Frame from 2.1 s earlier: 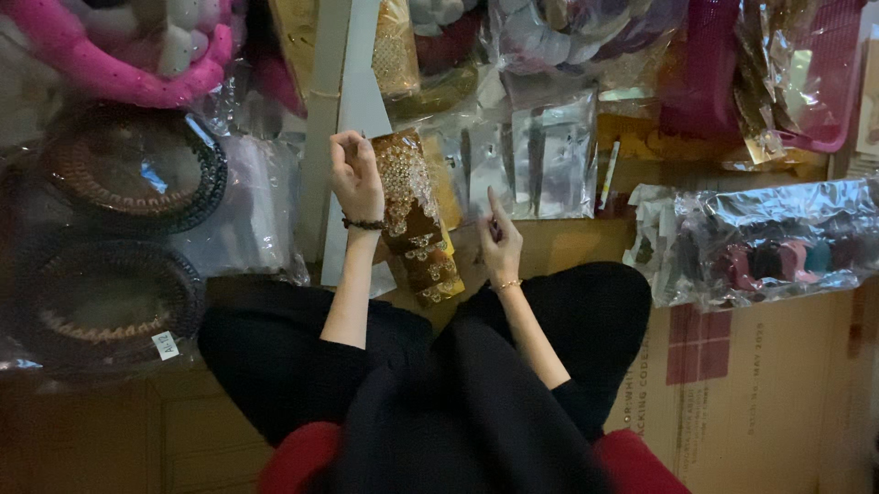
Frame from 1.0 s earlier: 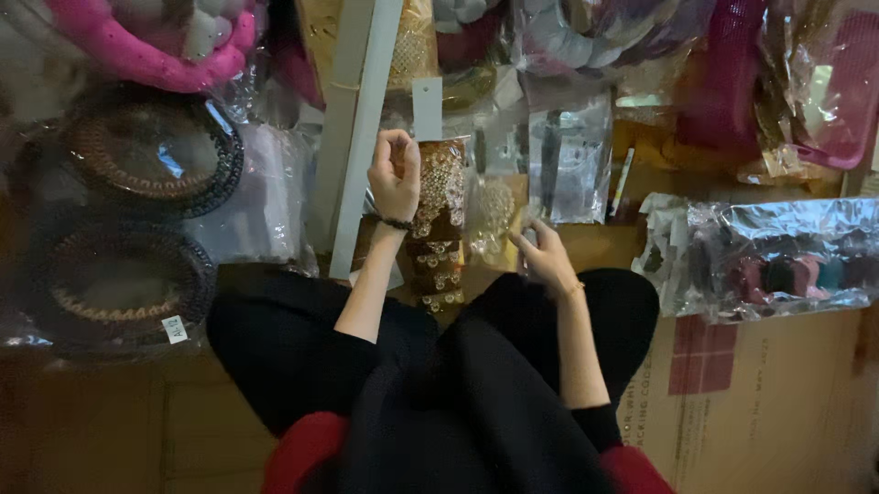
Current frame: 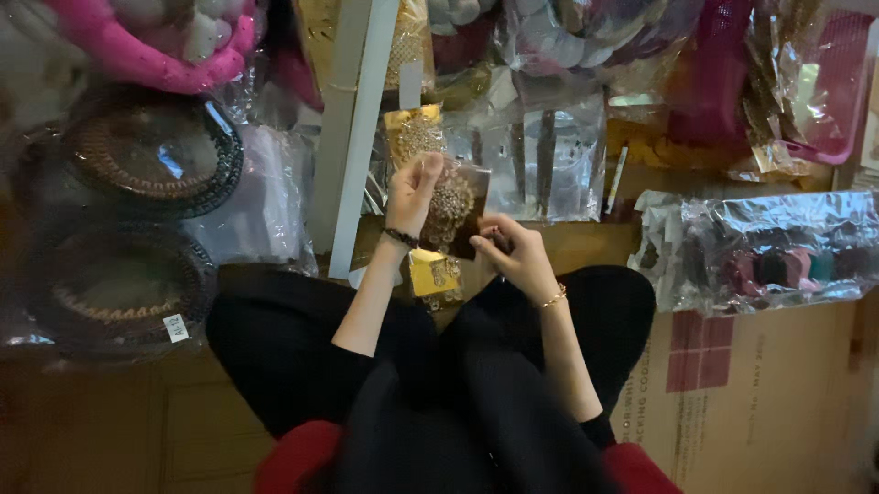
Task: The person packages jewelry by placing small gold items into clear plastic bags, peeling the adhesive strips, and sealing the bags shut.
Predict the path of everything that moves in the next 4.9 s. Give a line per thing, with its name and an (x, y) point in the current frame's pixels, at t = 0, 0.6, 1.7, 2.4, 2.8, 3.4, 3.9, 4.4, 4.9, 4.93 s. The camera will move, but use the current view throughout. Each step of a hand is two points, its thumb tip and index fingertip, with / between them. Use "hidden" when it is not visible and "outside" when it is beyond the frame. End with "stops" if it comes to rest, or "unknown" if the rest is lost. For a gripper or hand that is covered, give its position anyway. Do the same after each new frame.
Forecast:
gold jewelry card in clear sleeve: (453, 207) (452, 216) (455, 221) (457, 215) (464, 208) (469, 215) (473, 208) (463, 221) stops
left hand: (436, 158)/(450, 165) (457, 168)/(442, 185) (435, 165)/(440, 152) (428, 170)/(430, 189) (472, 176)/(469, 167) (475, 198)/(477, 181) (461, 175)/(470, 160) (425, 166)/(414, 126) (421, 152)/(395, 113) (420, 151)/(394, 111)
right hand: (473, 243)/(478, 228) (473, 225)/(465, 216) (482, 222)/(482, 199) (500, 196)/(489, 199) (507, 190)/(496, 192) (513, 189)/(503, 188) (519, 186)/(508, 192) (506, 194)/(498, 202) stops

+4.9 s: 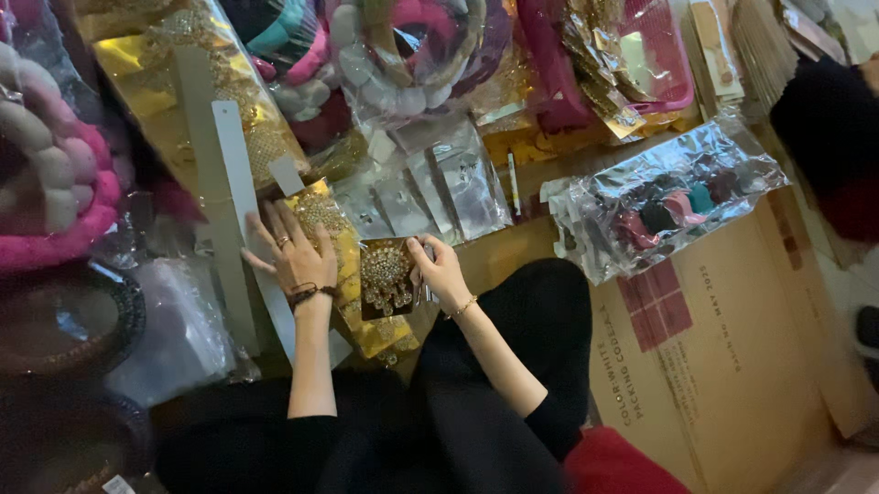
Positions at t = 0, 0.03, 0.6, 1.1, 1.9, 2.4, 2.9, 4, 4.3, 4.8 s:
hanging strip of gold jewelry packets: (349, 270) (349, 270) (370, 297) (357, 287) (364, 290) (367, 295) (373, 294) (381, 287) (384, 290) (373, 294)
gold jewelry card in clear sleeve: (386, 277) (386, 276) (392, 267) (339, 247) (345, 259) (350, 272) (354, 273) (368, 270) (371, 272) (360, 269)
small metal stapler: (423, 281) (423, 281) (430, 279) (385, 224) (362, 168) (325, 191) (350, 181) (352, 194) (352, 196) (374, 165)
left hand: (318, 227)/(279, 202) (317, 226)/(278, 201) (333, 225)/(335, 211) (302, 227)/(304, 210) (311, 237)/(312, 233) (332, 239)/(328, 236) (342, 239)/(340, 236) (346, 236)/(340, 225) (350, 236)/(343, 226) (326, 232)/(325, 229)
right hand: (412, 241)/(407, 249) (413, 241)/(408, 248) (421, 232)/(413, 241) (352, 204)/(346, 207) (329, 134)/(326, 140) (300, 158)/(304, 180) (338, 153)/(336, 180) (321, 144)/(325, 158) (318, 147)/(325, 161) (363, 133)/(365, 131)

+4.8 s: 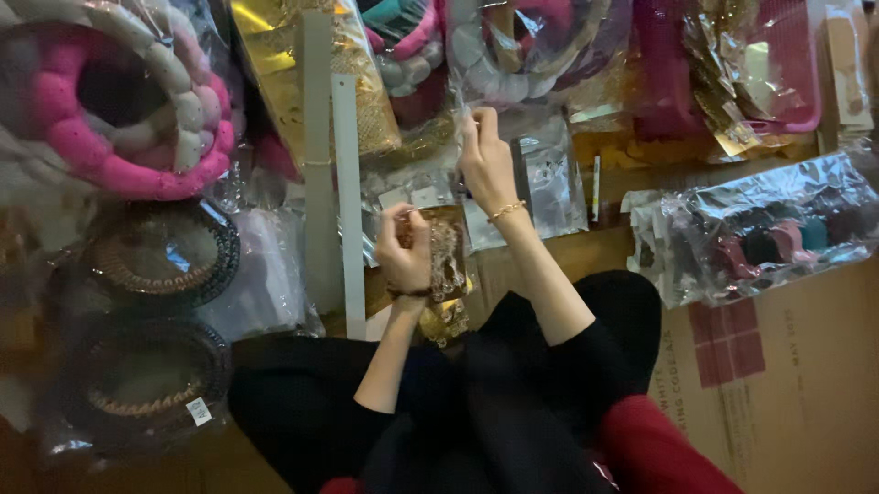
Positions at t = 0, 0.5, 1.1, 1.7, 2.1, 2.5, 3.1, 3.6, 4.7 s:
hanging strip of gold jewelry packets: (442, 277) (429, 279) (443, 268) (656, 298) (796, 174) (828, 118) (754, 66) (722, 54) (732, 84)
gold jewelry card in clear sleeve: (438, 251) (407, 243) (439, 257) hidden hidden hidden hidden hidden hidden
small metal stapler: (467, 151) (461, 208) (474, 223) (474, 223) (474, 223) (474, 223) (474, 223) (474, 223) (481, 253)
left hand: (413, 210)/(412, 206) (370, 213)/(367, 211) (390, 229)/(380, 224) (756, 422)/(804, 443) (542, 369)/(512, 325) (544, 384)/(522, 332) (543, 385)/(521, 333) (543, 390)/(520, 335) (540, 397)/(513, 347)
right hand: (466, 117)/(466, 116) (474, 216)/(467, 188) (447, 328)/(499, 273) (554, 314)/(625, 283) (726, 192)/(756, 185) outside outside (714, 25)/(734, 1) (474, 271)/(472, 265)

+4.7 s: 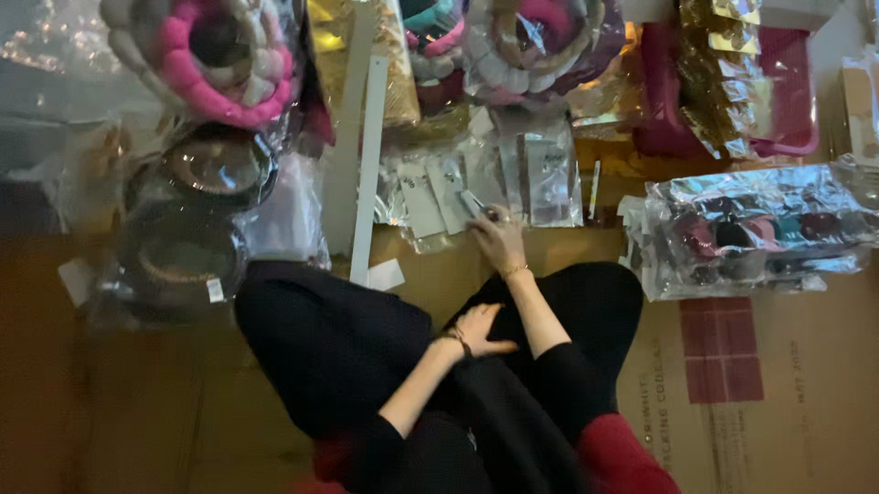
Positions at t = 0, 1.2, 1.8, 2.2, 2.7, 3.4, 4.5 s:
small metal stapler: (479, 210) (496, 239) stops
large clear bag of gold jewelry cards: (483, 181) (483, 181) (487, 164) (486, 166) (482, 167) (484, 165) (463, 161)
left hand: (517, 346)/(501, 304) (438, 250)/(429, 223) (420, 225)/(416, 216) (419, 215)/(414, 206) (422, 227)/(418, 212) (412, 204)/(399, 190) (426, 225)/(443, 219)
right hand: (472, 228)/(471, 222) (508, 175)/(541, 175) (543, 206)/(546, 203) (462, 233)/(470, 176) (419, 238)/(417, 227) (437, 235)/(433, 229) (509, 125)/(506, 132)

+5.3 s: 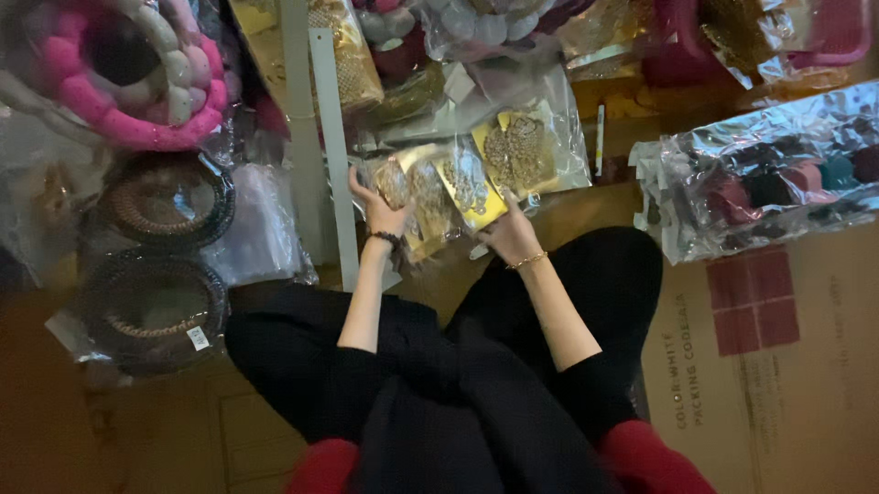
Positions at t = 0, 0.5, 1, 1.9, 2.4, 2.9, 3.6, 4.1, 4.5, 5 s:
small metal stapler: (487, 243) (487, 243) (487, 243) (477, 247) (511, 226) (520, 208) (551, 208) (537, 196) (549, 191) (536, 302)
large clear bag of gold jewelry cards: (464, 176) (469, 138) (470, 137) (470, 137) (470, 137) (470, 137) (476, 140) (479, 138) (483, 137) (465, 150)
long white card strip: (336, 158) (336, 158) (336, 158) (300, 145) (389, 144) (379, 155) (384, 159) (380, 151) (386, 147) (373, 199)
gold jewelry card in clear sleeve: (529, 148) (541, 125) (540, 127) (540, 127) (540, 127) (540, 127) (540, 127) (547, 127) (549, 138) (504, 258)
left hand: (409, 198)/(349, 161) (410, 146)/(363, 91) (400, 150)/(347, 120) (331, 231)/(331, 236) (409, 238)/(370, 215) (417, 232)/(404, 221) (420, 234)/(409, 223) (418, 231)/(408, 221) (427, 235)/(401, 223) (422, 237)/(418, 228)
right hand: (504, 187)/(486, 188) (493, 152)/(488, 176) (476, 212)/(480, 207) (486, 253)/(491, 230) (506, 225)/(512, 214) (518, 215)/(528, 181) (557, 176)/(560, 171) (550, 162)/(565, 172) (531, 179)/(563, 179) (513, 280)/(516, 285)

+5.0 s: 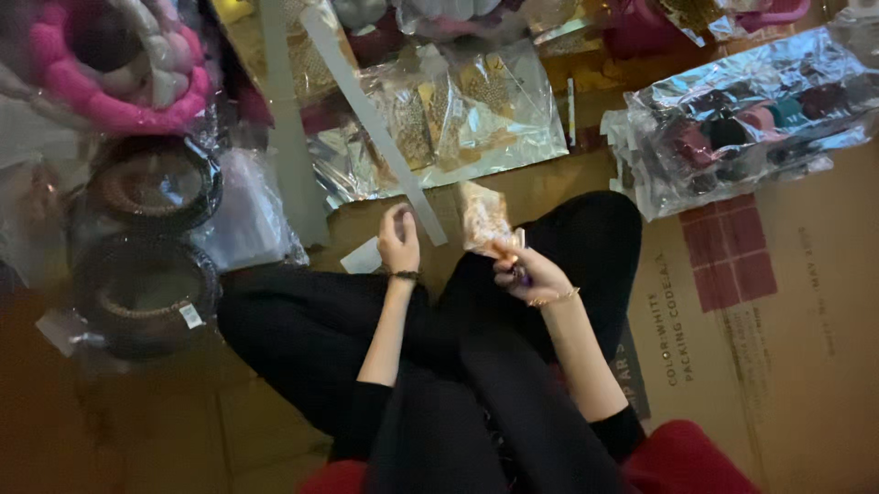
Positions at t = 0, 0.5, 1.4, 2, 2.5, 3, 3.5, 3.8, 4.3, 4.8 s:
small metal stapler: (518, 258) (471, 226) (480, 217) (481, 218) (485, 209) (485, 210) (465, 186) (452, 191) (439, 199) (434, 192)
gold jewelry card in clear sleeve: (485, 220) (425, 203) (435, 240) (434, 245) (439, 224) (437, 227) (431, 224) (434, 241) (428, 245) (417, 238)
left hand: (406, 212)/(402, 205) (408, 230)/(400, 217) (410, 229)/(417, 225) (414, 238)/(420, 229) (421, 227)/(425, 218) (433, 234)/(438, 229) (415, 205)/(417, 198) (402, 212)/(398, 212) (395, 214)/(397, 214) (391, 205)/(391, 202)
right hand: (495, 243)/(499, 248) (443, 251)/(449, 219) (457, 220)/(456, 221) (442, 224)/(453, 228) (459, 207)/(470, 213) (460, 210)/(464, 209) (439, 196)/(441, 185) (430, 198)/(441, 202) (417, 205)/(425, 206) (408, 197)/(418, 199)

